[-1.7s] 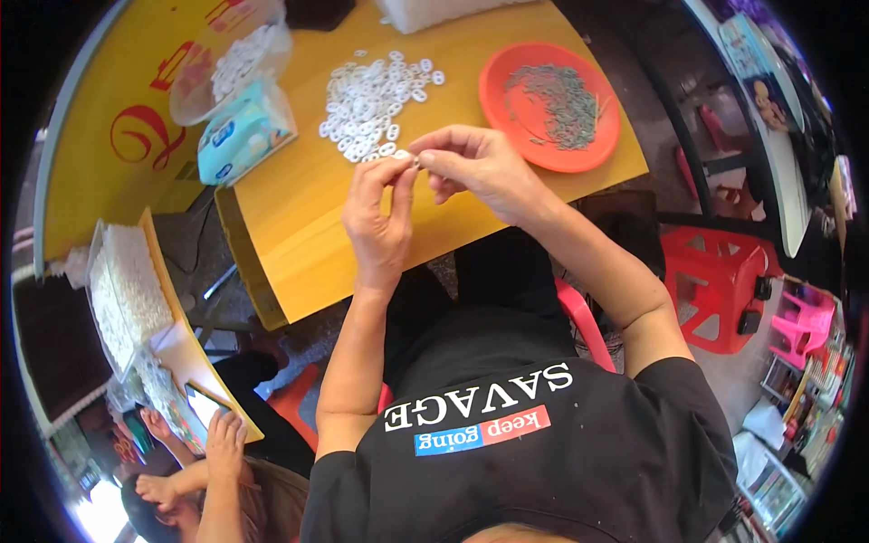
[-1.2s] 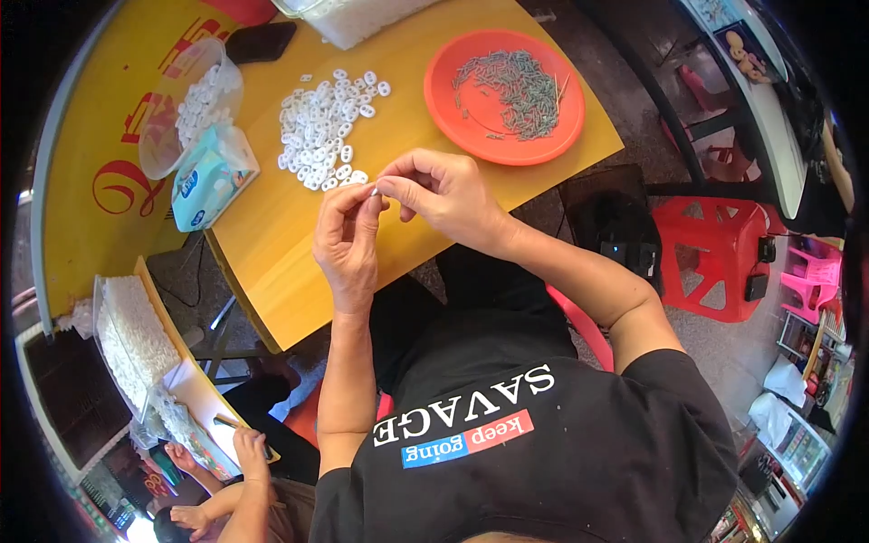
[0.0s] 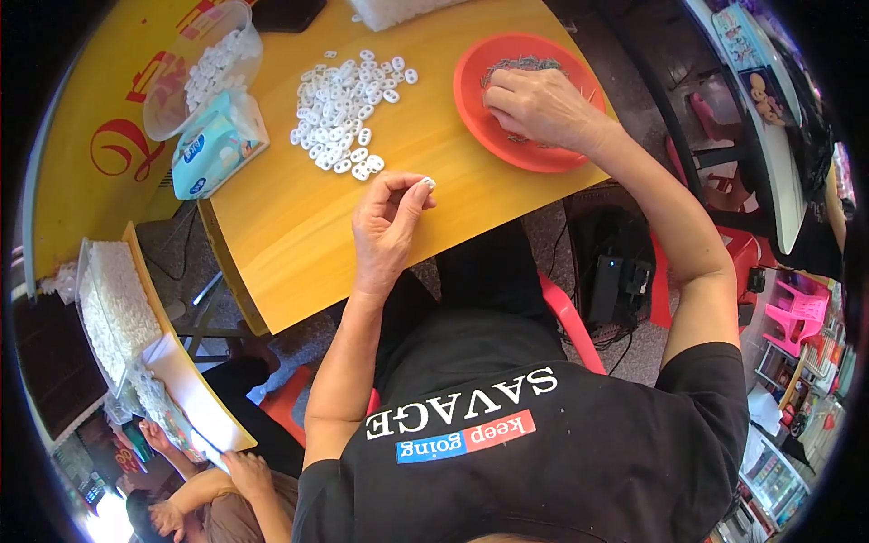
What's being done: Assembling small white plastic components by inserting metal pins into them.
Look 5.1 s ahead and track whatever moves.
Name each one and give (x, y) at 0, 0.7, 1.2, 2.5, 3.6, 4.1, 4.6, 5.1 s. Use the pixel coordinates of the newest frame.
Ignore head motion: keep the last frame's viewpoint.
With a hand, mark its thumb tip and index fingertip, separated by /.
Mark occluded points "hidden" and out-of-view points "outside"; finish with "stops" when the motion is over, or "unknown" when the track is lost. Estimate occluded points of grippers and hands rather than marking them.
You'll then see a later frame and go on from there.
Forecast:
small white plastic insert: (428, 183) (429, 183) (429, 184) (404, 167) (395, 154) (394, 167) (399, 191) (363, 184)
thin metal pin: hidden hidden hidden (413, 164) (401, 150) (404, 164) (407, 192) (370, 183)
left hand: (423, 189)/(424, 182) (425, 188)/(425, 183) (423, 187)/(425, 182) (398, 173)/(401, 167) (390, 155)/(392, 157) (386, 171)/(395, 170) (396, 197)/(398, 193) (365, 190)/(369, 187)
right hand: (499, 109)/(507, 103) (501, 112)/(503, 103) (510, 104)/(509, 97) (426, 147)/(414, 155) (413, 144)/(405, 147) (415, 159)/(417, 152) (412, 184)/(418, 185) (387, 162)/(387, 160)

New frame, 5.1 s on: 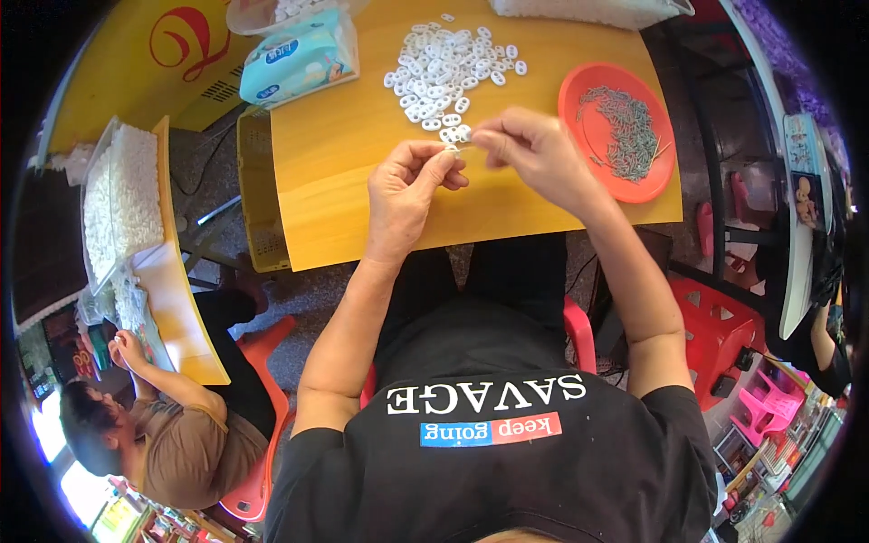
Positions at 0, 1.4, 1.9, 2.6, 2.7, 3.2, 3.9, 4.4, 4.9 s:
small white plastic insert: (449, 148) (463, 134) (464, 130) (457, 136) (460, 135) (457, 157) (222, 169) hidden hidden
white oval plastic shell: (462, 105) (475, 118) (471, 122) (461, 131) (461, 131) (458, 155) (223, 168) hidden hidden
left hand: (450, 154)/(453, 153) (453, 134)/(454, 133) (458, 134)/(460, 133) (451, 145)/(455, 141) (446, 151)/(451, 138) (457, 163)/(484, 152) (235, 161)/(216, 156) (284, 164)/(256, 142) (424, 145)/(425, 127)
right hand: (482, 136)/(479, 135) (486, 120)/(471, 111) (483, 130)/(472, 115) (479, 136)/(462, 123) (482, 133)/(463, 117) (474, 162)/(466, 89) (488, 126)/(485, 113) (463, 140)/(467, 127) (476, 121)/(478, 116)

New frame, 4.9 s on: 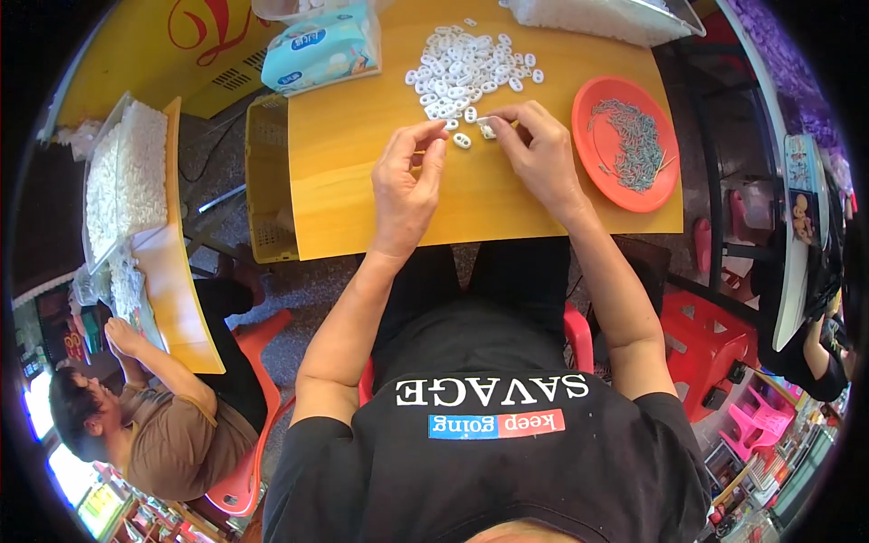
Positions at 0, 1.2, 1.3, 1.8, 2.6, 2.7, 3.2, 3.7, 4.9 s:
small white plastic insert: (482, 121) (494, 153) (506, 156) (532, 174) (535, 184) (536, 184) (536, 184) (538, 185) (535, 172)
left hand: (442, 143)/(444, 126) (491, 158)/(493, 151) (501, 162)/(502, 157) (527, 175)/(527, 171) (531, 186)/(532, 180) (533, 187)/(533, 182) (532, 187)/(533, 182) (534, 188)/(534, 184) (532, 175)/(531, 172)
right hand: (493, 124)/(495, 120) (513, 156)/(508, 155) (524, 160)/(526, 156) (598, 146)/(601, 143) (593, 136)/(594, 128) (595, 143)/(595, 135) (613, 153)/(614, 148) (610, 138)/(611, 131) (625, 130)/(614, 120)

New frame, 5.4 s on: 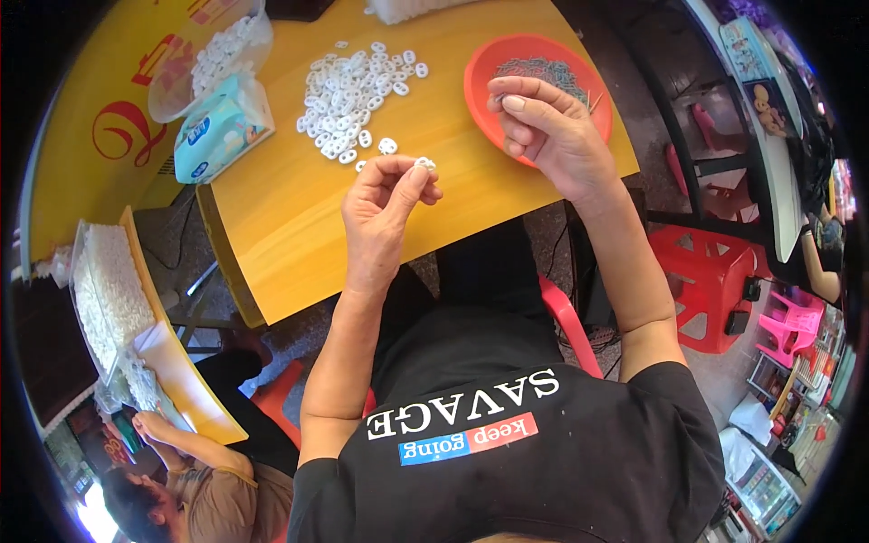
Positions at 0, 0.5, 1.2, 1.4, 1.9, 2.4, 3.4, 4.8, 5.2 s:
small white plastic insert: (425, 164) (437, 159) (432, 152) (434, 156) (436, 156) (430, 158) (413, 202) (321, 206) (340, 189)
thin metal pin: (497, 99) (526, 89) (447, 150) (444, 153) (444, 153) (435, 155) (421, 200) (327, 200) (348, 181)
white oval plastic shell: (387, 145) (387, 145) (387, 145) (387, 145) (387, 145) (387, 145) (387, 145) hidden (367, 157)
left hand: (419, 169)/(421, 167) (430, 164)/(432, 162) (428, 161)/(429, 155) (430, 164)/(431, 160) (432, 164)/(432, 160) (429, 164)/(427, 166) (412, 207)/(411, 206) (319, 212)/(320, 209) (337, 193)/(340, 193)
right hand: (518, 99)/(496, 85) (549, 93)/(523, 83) (462, 142)/(455, 147) (457, 143)/(450, 150) (457, 145)/(451, 151) (443, 154)/(444, 159) (435, 199)/(440, 188) (369, 172)/(372, 161) (368, 155)/(368, 149)

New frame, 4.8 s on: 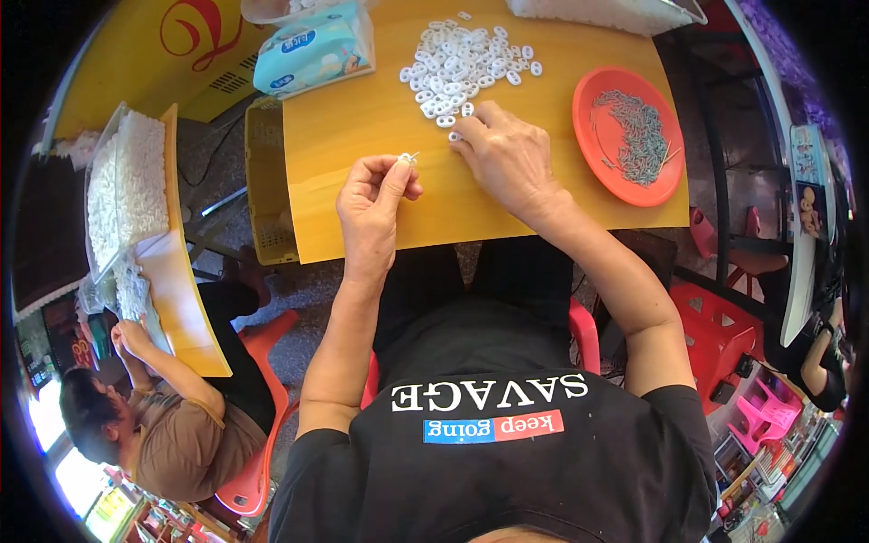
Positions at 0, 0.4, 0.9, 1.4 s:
small white plastic insert: (406, 159) (440, 148) (463, 137) (465, 139)
thin metal pin: (414, 155) (450, 143) (471, 136) hidden
left hand: (403, 164)/(403, 162) (437, 151)/(436, 152) (460, 141)/(458, 142) (465, 141)/(464, 145)
right hand: (459, 144)/(465, 134) (481, 126)/(476, 121) (501, 122)/(491, 117) (489, 134)/(486, 124)

